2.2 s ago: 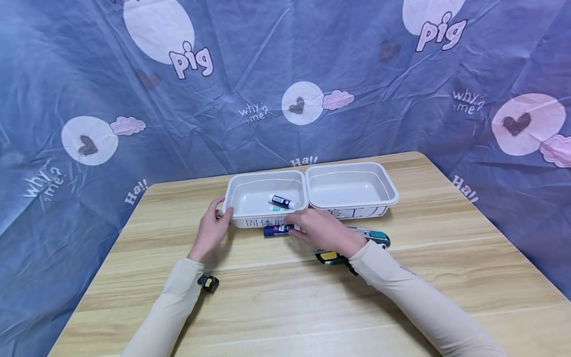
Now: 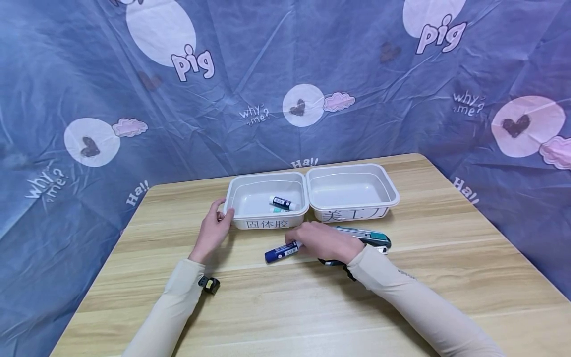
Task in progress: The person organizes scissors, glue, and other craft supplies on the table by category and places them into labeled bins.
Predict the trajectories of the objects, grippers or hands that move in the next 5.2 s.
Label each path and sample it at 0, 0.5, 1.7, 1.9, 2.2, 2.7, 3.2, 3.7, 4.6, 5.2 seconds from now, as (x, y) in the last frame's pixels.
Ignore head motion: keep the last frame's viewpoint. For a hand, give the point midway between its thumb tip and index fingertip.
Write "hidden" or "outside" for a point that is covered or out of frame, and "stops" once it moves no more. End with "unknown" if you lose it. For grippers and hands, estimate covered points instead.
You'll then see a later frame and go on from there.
large blue glue stick: (283, 252) (282, 249) (282, 233) (282, 232) (281, 232) (281, 224) (280, 220) (284, 209) (288, 201) (290, 202)
right hand: (300, 253) (300, 249) (298, 234) (298, 233) (297, 233) (297, 227) (299, 222) (302, 211) (308, 206) (308, 207)

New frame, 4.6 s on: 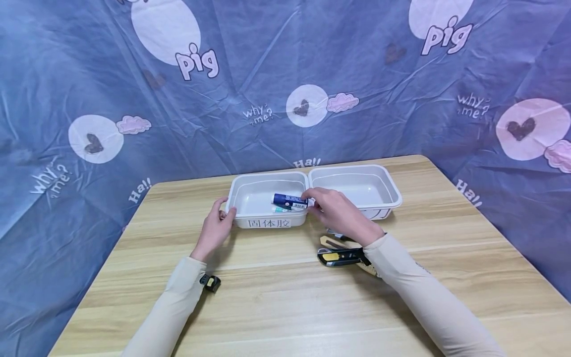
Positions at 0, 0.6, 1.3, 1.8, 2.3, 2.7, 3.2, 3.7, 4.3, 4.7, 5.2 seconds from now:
large blue glue stick: (293, 201) (295, 203) (295, 209) (274, 207) stops
right hand: (310, 206) (311, 207) (310, 207) (311, 208) (310, 210) (320, 221) (346, 236) (360, 256) (361, 261) (360, 255) (357, 247)

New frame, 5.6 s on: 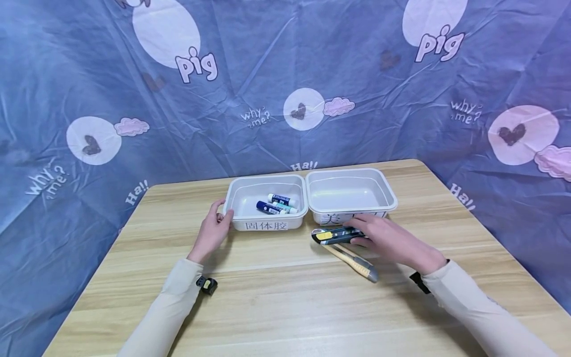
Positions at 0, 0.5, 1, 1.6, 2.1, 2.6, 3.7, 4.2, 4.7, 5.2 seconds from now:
black and yellow utility knife: (340, 235) (343, 217) (344, 205) (339, 191) (336, 187) (337, 192) (340, 198) (340, 203) stops
right hand: (354, 236) (360, 220) (360, 207) (354, 193) (350, 188) (350, 192) (352, 199) (356, 198) (355, 195) (356, 192)

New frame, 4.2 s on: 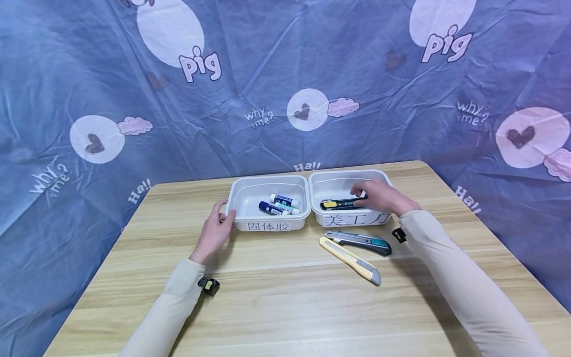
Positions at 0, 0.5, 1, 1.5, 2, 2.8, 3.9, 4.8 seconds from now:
right hand: (359, 200) (359, 197) (359, 194) (361, 191) (363, 202) (364, 219) (358, 258) (358, 266)

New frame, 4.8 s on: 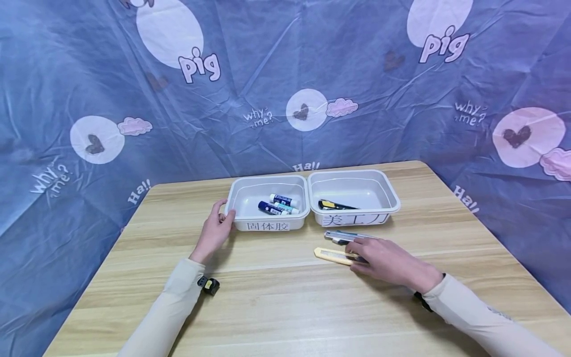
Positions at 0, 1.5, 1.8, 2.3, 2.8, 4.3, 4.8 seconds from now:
pale yellow utility knife: (345, 259) (344, 225) (344, 219) (344, 211) (344, 204) (343, 192) (341, 197)
right hand: (357, 265) (358, 228) (358, 224) (357, 216) (356, 207) (355, 195) (353, 198)

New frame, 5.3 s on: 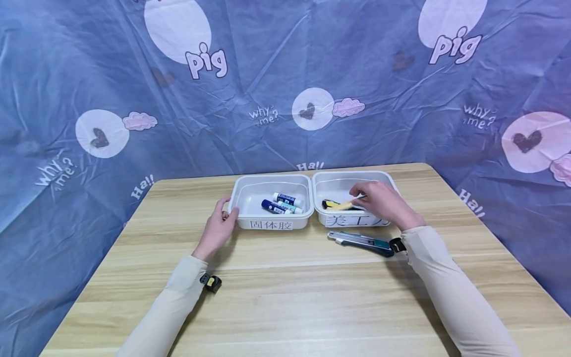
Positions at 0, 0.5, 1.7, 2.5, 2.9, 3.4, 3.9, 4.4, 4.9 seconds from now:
right hand: (359, 200) (359, 200) (365, 206) (359, 240) (361, 245) (358, 243) (357, 246) (355, 241) (356, 239)

